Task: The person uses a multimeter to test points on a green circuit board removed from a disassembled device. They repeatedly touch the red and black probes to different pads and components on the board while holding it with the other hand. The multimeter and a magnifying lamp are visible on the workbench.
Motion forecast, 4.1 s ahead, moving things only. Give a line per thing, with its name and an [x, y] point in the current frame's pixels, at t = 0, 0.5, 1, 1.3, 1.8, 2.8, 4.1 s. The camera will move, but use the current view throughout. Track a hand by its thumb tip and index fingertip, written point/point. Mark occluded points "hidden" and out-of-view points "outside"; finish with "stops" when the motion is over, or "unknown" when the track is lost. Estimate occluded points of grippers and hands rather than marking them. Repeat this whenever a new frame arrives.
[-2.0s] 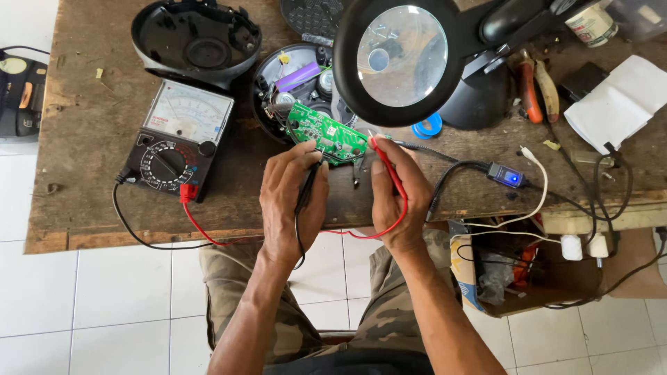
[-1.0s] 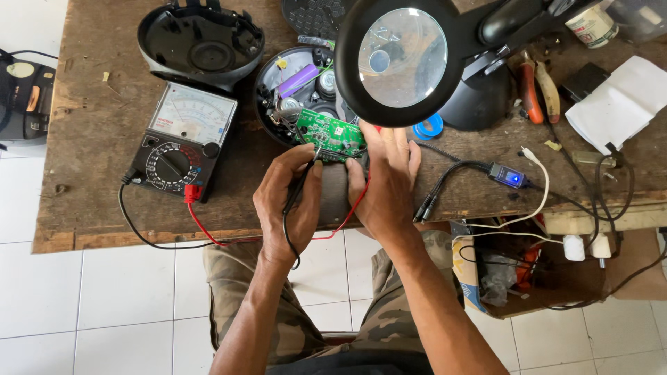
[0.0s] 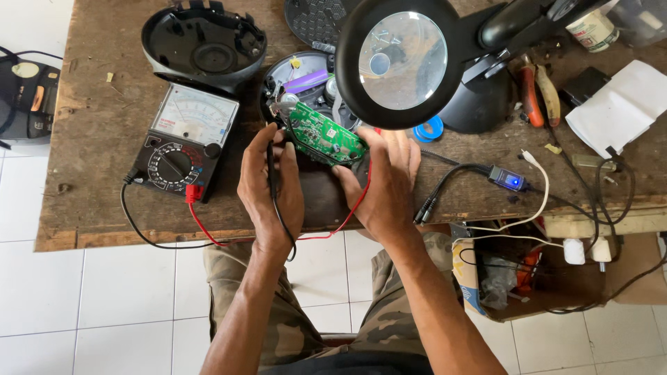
green circuit board: [324, 135] [331, 130] [330, 134] [331, 136] [329, 134] [343, 134] [342, 136]
red multimeter probe: [377, 132] [380, 135] [381, 136] [383, 134] [384, 165] [379, 169] [379, 168]
black multimeter probe: [271, 167] [282, 174] [284, 174] [284, 178] [298, 178] [322, 186] [299, 182]
left hand: [285, 147]/[272, 128] [300, 154]/[293, 137] [300, 155]/[295, 138] [292, 156]/[292, 137] [312, 161]/[308, 143] [338, 173]/[339, 162] [313, 164]/[314, 153]
right hand: [335, 169]/[360, 129] [346, 158]/[363, 132] [347, 166]/[364, 132] [358, 166]/[367, 129] [378, 156]/[375, 130] [367, 163]/[363, 156] [367, 161]/[362, 155]

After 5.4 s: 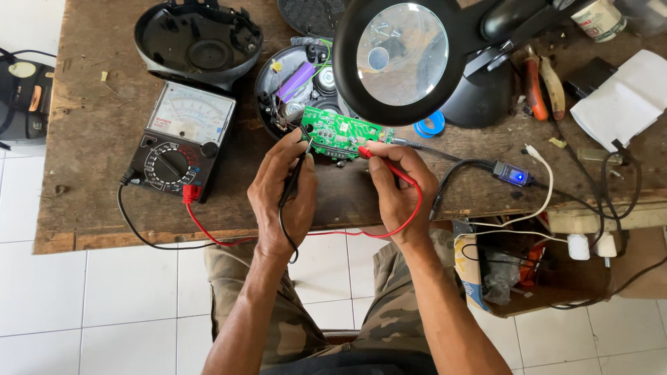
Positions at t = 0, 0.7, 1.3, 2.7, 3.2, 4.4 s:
red multimeter probe: [384, 164] [372, 169] [367, 185] [367, 144] [365, 148] [361, 148]
black multimeter probe: [293, 178] [294, 178] [301, 181] [311, 170] stops
left hand: [307, 157]/[306, 145] [308, 158]/[307, 145] [317, 159]/[314, 145] [330, 154]/[327, 137] stops
right hand: [373, 158]/[371, 150] [340, 151]/[364, 111] [338, 151]/[357, 119] [358, 140]/[355, 128] [353, 141]/[353, 131] [351, 142]/[349, 132]

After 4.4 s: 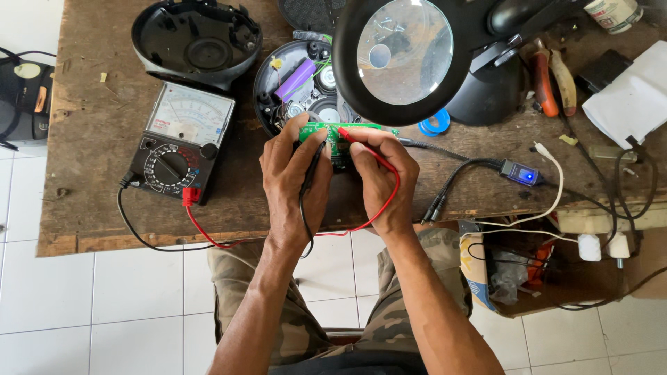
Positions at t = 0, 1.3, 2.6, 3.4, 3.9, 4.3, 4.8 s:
right hand: [354, 142]/[351, 131] [356, 142]/[354, 132] [357, 147]/[354, 139] [355, 142]/[349, 134] [366, 137]/[359, 131] [360, 140]/[352, 138] [360, 140]/[352, 138]

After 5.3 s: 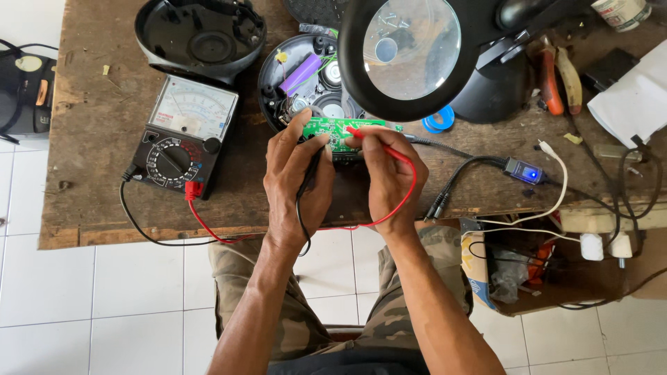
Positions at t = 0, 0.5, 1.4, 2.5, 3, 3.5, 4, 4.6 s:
green circuit board: [341, 133] [340, 135] [328, 137] [312, 127] [311, 125] [314, 128] [318, 127] [333, 116]
red multimeter probe: [375, 143] [406, 150] [386, 132] [403, 146] [407, 147] [388, 134] [385, 137] [390, 196]
black multimeter probe: [310, 172] [307, 174] [276, 172] [277, 177] [287, 177] [278, 176] [273, 194] [297, 165]
left hand: [325, 150]/[326, 141] [324, 153]/[323, 138] [274, 144]/[271, 123] [286, 139]/[259, 118] [298, 142]/[267, 115] [301, 140]/[276, 113] [307, 160]/[291, 120] [330, 127]/[320, 113]
right hand: [365, 135]/[357, 130] [388, 148]/[401, 118] [347, 161]/[362, 123] [388, 147]/[383, 136] [388, 145]/[386, 131] [363, 154]/[367, 132] [362, 150]/[364, 142] [387, 151]/[378, 130]

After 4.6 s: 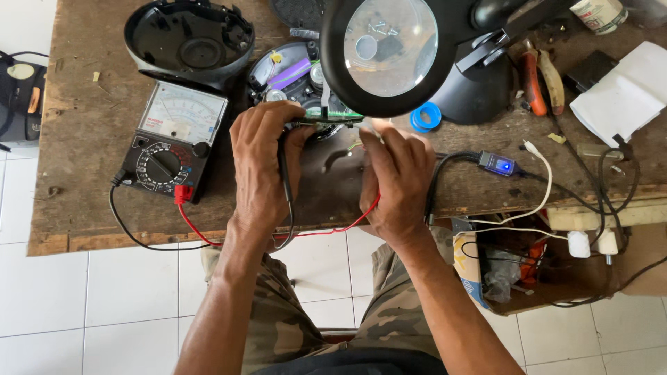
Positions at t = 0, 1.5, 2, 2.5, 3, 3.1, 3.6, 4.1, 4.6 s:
green circuit board: [318, 119] [327, 117] [326, 116] [323, 114] [330, 113] [331, 111] [334, 107] [327, 118] [320, 120]
red multimeter probe: [376, 196] [358, 178] [355, 182] [355, 182] [357, 182] [359, 181] [341, 181] [350, 172] [355, 176]
black multimeter probe: [283, 167] [285, 146] [284, 143] [264, 130] [275, 136] [277, 138] [283, 151] [288, 163] [297, 159]
left hand: [315, 129]/[306, 116] [321, 115]/[320, 114] [316, 116]/[318, 109] [303, 109]/[306, 98] [313, 104]/[313, 99] [309, 105]/[304, 102] [309, 104]/[298, 111] [307, 111]/[305, 120] [308, 130]/[300, 109]
right hand: [372, 152]/[363, 132] [336, 149]/[337, 148] [333, 153]/[334, 153] [329, 154]/[334, 145] [337, 154]/[336, 153] [338, 153]/[338, 152] [319, 152]/[315, 141] [331, 146]/[328, 137] [334, 144]/[331, 140]

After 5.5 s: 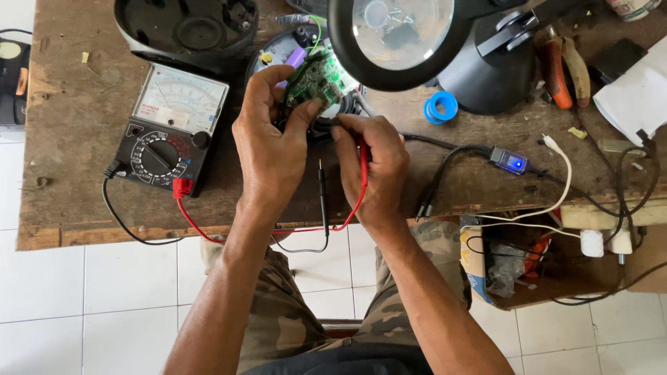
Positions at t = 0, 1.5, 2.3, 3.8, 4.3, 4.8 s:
green circuit board: [317, 83] [322, 92] [330, 98] [334, 106] stops
left hand: [314, 103]/[293, 73] [327, 112]/[301, 87] [322, 126]/[310, 93] [321, 128]/[313, 102] stops

